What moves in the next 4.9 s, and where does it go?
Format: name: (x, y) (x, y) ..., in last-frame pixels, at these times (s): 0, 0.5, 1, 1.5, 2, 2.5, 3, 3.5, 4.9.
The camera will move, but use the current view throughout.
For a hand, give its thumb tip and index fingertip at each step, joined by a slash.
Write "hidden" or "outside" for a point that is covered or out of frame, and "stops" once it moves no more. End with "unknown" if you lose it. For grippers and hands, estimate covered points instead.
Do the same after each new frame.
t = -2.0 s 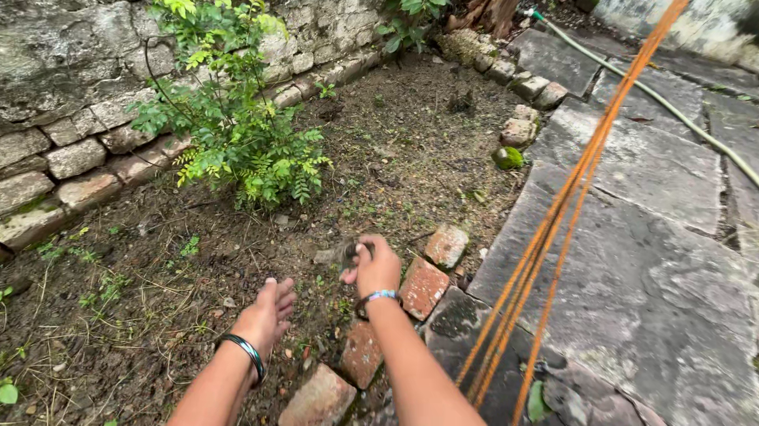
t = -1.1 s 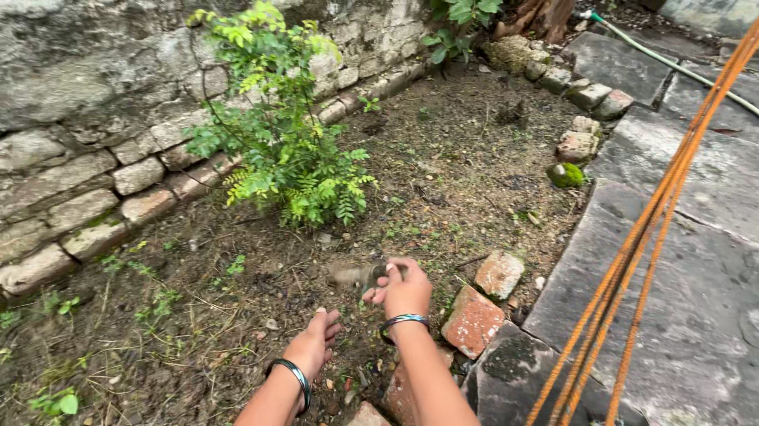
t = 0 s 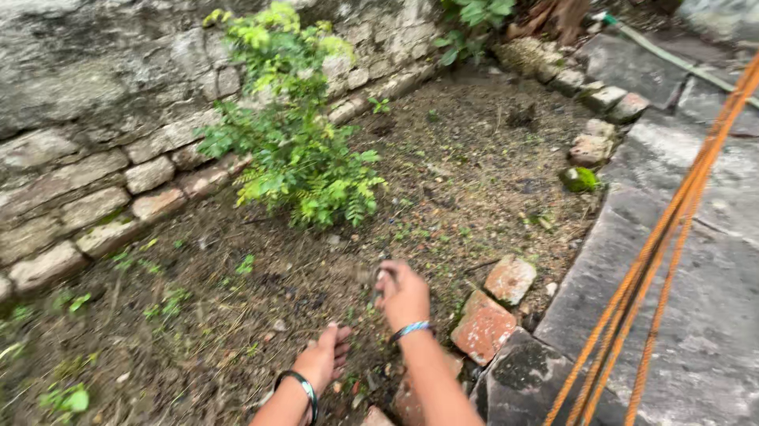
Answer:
small metal hand hoe (khurpi): (375, 278) (359, 267) (337, 278) (313, 309) (292, 310) (255, 358) (242, 329) (287, 298) (359, 293)
left hand: (330, 325)/(347, 330) (323, 334)/(340, 338) (308, 338)/(325, 341) (297, 341)/(314, 341) (273, 351)/(288, 348) (243, 339)/(262, 366) (218, 338)/(240, 362) (241, 333)/(251, 330) (310, 321)/(321, 316)
right hand: (378, 276)/(375, 266) (371, 271)/(369, 264) (348, 285)/(348, 274) (311, 311)/(313, 299) (299, 322)/(297, 310) (255, 369)/(244, 350) (247, 351)/(241, 338) (288, 321)/(284, 297) (355, 297)/(352, 277)

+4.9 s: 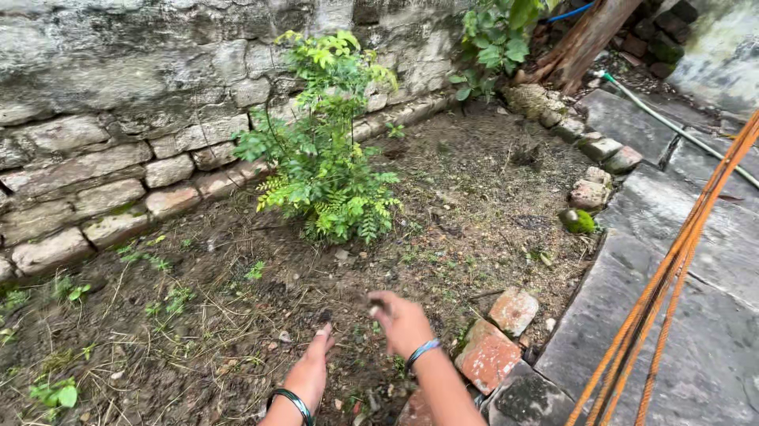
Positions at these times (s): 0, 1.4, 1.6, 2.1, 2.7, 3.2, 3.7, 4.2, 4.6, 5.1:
small metal hand hoe (khurpi): (375, 304) (376, 346) (369, 354) (356, 360) (321, 357) (330, 363) (300, 357) (258, 400) outside (221, 357)
left hand: (321, 328)/(329, 324) (312, 345)/(320, 343) (322, 342)/(333, 338) (286, 351)/(294, 351) (232, 377)/(247, 372) (227, 383)/(244, 379) (213, 378)/(235, 373) (212, 386)/(235, 379) (209, 385)/(235, 379) (200, 365)/(227, 356)
right hand: (370, 307)/(369, 288) (392, 318)/(387, 317) (372, 338)/(369, 336) (377, 328)/(375, 331) (343, 326)/(338, 325) (348, 332)/(344, 332) (326, 325)/(323, 327) (266, 363)/(265, 370) (237, 390)/(229, 400) (236, 345)/(235, 353)

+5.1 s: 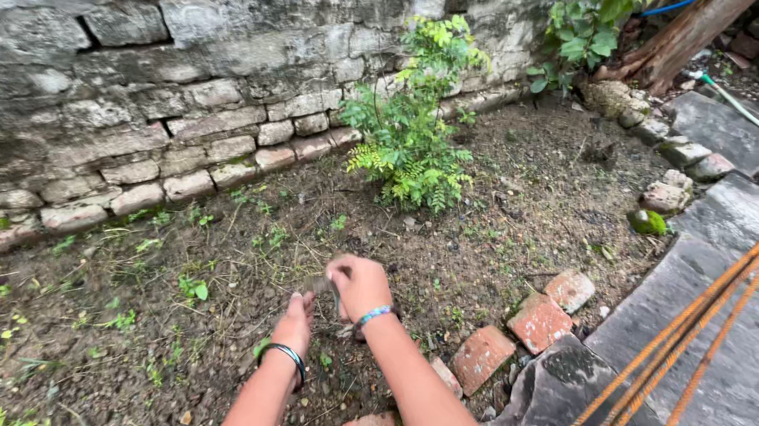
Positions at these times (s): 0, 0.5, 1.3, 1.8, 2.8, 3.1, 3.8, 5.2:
small metal hand hoe (khurpi): (323, 284) (356, 272) (411, 262) (430, 268) (459, 255) (469, 270) (446, 275) (511, 288)
left hand: (295, 295)/(311, 296) (334, 287)/(345, 287) (371, 275)/(379, 279) (400, 269)/(406, 275) (424, 267)/(430, 273) (423, 271)/(427, 277) (425, 270)/(429, 276) (463, 276)/(467, 288)
right hand: (334, 277)/(332, 283) (368, 287)/(362, 276) (415, 268)/(409, 260) (435, 278)/(429, 267) (466, 269)/(460, 260) (477, 275)/(469, 268) (459, 280)/(450, 273) (530, 286)/(526, 283)

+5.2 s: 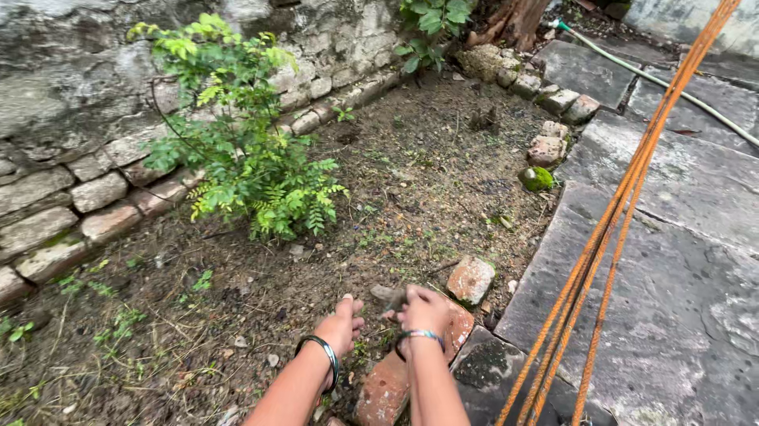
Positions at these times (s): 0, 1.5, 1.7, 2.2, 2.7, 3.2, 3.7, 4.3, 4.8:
small metal hand hoe (khurpi): (396, 298) (372, 275) (397, 260) (400, 269) (398, 282) (368, 300) (340, 326) (300, 360) (265, 403)
left hand: (348, 299)/(361, 306) (342, 278)/(356, 284) (343, 282)/(357, 287) (334, 292)/(349, 300) (322, 293)/(339, 300) (290, 310)/(312, 313) (269, 329)/(294, 328) (213, 356)/(248, 351) (161, 410)/(204, 395)
right hand: (414, 290)/(411, 288) (382, 274)/(375, 268) (408, 257)/(406, 253) (422, 251)/(418, 252) (426, 257)/(417, 261) (384, 256)/(387, 266) (349, 278)/(358, 279) (286, 339)/(293, 337) (263, 366)/(266, 366)

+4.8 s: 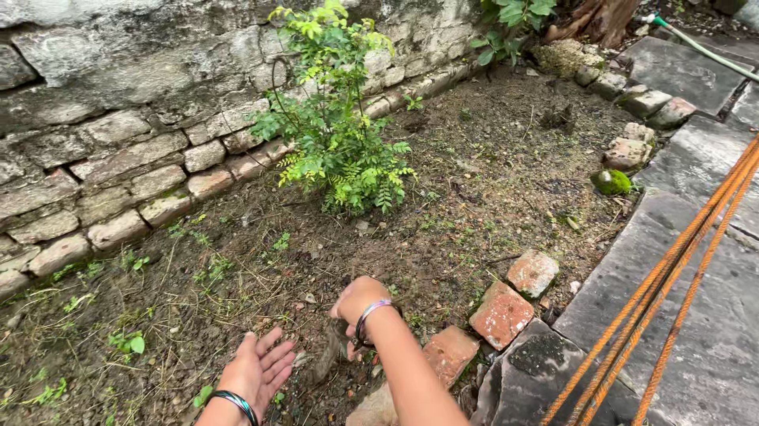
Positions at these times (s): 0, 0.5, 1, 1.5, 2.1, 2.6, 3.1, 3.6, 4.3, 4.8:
small metal hand hoe (khurpi): (334, 344) (320, 332) (332, 334) (285, 375) (247, 400) (262, 364) (275, 331) (287, 301) (328, 334) (310, 336)
left hand: (250, 335)/(281, 331) (231, 339)/(266, 335) (218, 350)/(255, 343) (215, 356)/(228, 350) (199, 359)/(225, 347) (208, 329)/(235, 320) (228, 304)/(240, 296) (264, 303)/(278, 292) (298, 309)/(316, 299) (294, 324)/(312, 320)
right hand: (335, 312)/(336, 313) (323, 304)/(321, 307) (332, 294)/(336, 301) (283, 328)/(283, 336) (243, 370)/(242, 370) (250, 339)/(247, 343) (252, 328)/(257, 327) (295, 290)/(300, 291) (332, 319)/(332, 319) (316, 329)/(314, 331)

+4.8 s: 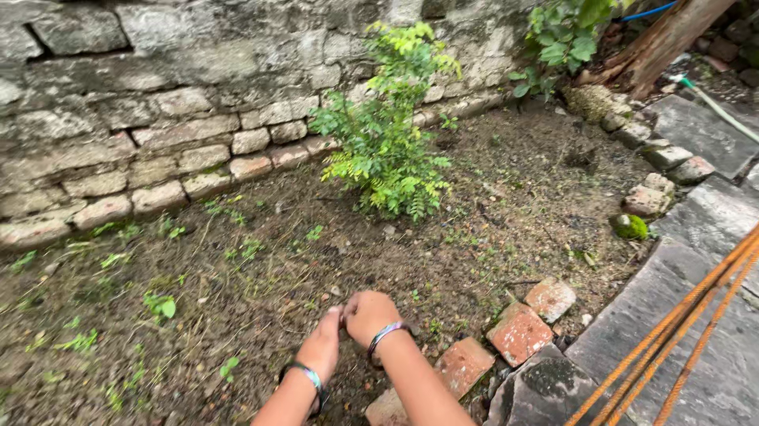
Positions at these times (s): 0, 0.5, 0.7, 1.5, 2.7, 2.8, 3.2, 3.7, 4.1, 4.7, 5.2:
small metal hand hoe (khurpi): (343, 319) (339, 303) (316, 315) (362, 333) (438, 412) (435, 395) (424, 413) (453, 407) (482, 356) (505, 321) hidden
left hand: (330, 306)/(342, 306) (323, 294)/(341, 297) (293, 296)/(307, 294) (321, 313)/(339, 307) (427, 400)/(452, 390) (414, 381)/(441, 372) (384, 366)/(404, 352) (374, 369)/(394, 355) (419, 363)/(435, 347) (486, 329)/(491, 281) (497, 312)/(512, 270)
right hand: (349, 314)/(346, 315) (348, 300)/(346, 306) (320, 327)/(319, 312) (367, 345)/(368, 337) outside outside/(446, 412) (433, 404)/(422, 397) (515, 403)/(502, 394) (519, 338)/(507, 343) (556, 347)/(515, 329) (565, 342)/(529, 326)

